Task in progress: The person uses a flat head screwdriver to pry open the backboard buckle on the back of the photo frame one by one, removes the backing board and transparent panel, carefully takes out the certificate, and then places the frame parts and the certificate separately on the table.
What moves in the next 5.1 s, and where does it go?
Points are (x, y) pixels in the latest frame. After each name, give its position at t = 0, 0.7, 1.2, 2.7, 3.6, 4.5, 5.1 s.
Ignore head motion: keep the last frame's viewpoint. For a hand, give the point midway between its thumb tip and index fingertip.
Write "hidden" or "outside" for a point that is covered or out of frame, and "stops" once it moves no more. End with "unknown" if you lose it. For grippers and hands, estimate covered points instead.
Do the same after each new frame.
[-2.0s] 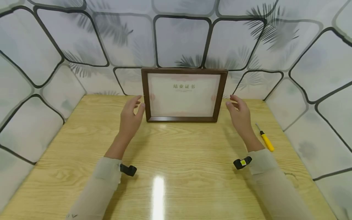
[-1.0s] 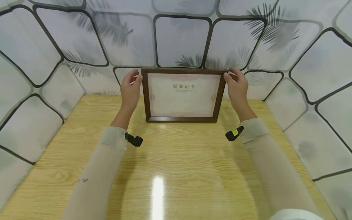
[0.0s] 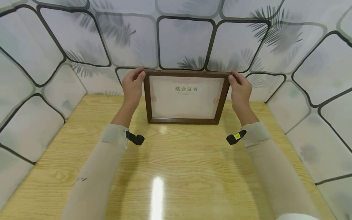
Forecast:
brown wooden photo frame: (186, 97) (186, 101) (186, 105) (189, 123) (186, 126) stops
left hand: (144, 70) (142, 78) (141, 87) (136, 121) (139, 135) (144, 138) (145, 140)
right hand: (231, 73) (235, 80) (238, 89) (241, 123) (234, 137) (230, 139) (225, 141)

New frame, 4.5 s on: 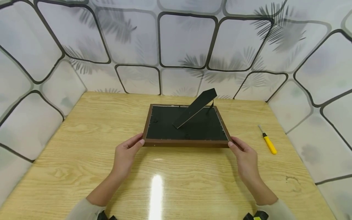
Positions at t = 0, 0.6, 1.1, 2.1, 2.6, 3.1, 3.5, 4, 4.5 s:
left hand: (144, 137) (145, 139) (145, 140) (144, 139) (145, 140) (143, 135) (144, 129) (141, 133) (142, 133)
right hand: (231, 138) (226, 140) (224, 142) (225, 133) (220, 126) (220, 132) (222, 139) (227, 126) (227, 114)

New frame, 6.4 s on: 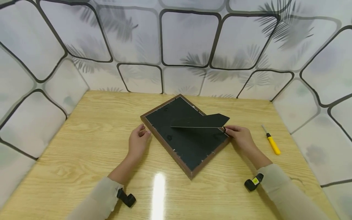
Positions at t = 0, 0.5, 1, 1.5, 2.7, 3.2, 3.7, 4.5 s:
left hand: (146, 127) (154, 130) (158, 123) (162, 116) (162, 122) stops
right hand: (225, 127) (224, 132) (223, 141) (221, 147) (222, 125) (217, 132) (216, 141) (214, 147)

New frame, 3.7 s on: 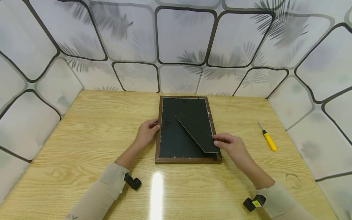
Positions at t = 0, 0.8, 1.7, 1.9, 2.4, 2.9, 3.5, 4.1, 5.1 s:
right hand: (213, 139) (211, 145) (211, 145) (212, 145) (213, 142) (225, 132) (257, 129) (270, 135) (267, 138)

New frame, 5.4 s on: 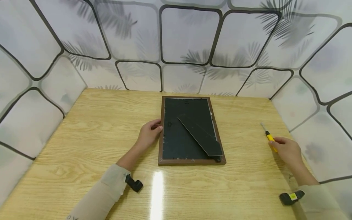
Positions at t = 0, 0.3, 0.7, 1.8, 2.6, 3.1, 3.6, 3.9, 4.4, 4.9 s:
yellow-handled flat head screwdriver: (270, 138) (271, 136) (268, 133) (239, 123) (210, 113) (199, 107) (191, 101) (186, 104) (182, 107) (180, 108)
right hand: (271, 140) (271, 138) (270, 135) (243, 124) (214, 113) (203, 106) (194, 100) (189, 103) (185, 106) (182, 107)

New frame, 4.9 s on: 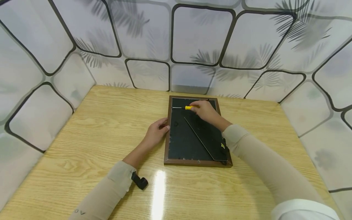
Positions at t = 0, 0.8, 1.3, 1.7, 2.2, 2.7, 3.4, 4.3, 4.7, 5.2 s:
yellow-handled flat head screwdriver: (188, 108) (188, 108) (187, 107) (187, 107) (187, 105) (186, 103) (183, 100) (179, 96) stops
right hand: (190, 107) (190, 107) (189, 106) (188, 106) (188, 103) (187, 104) (183, 99) (179, 96) stops

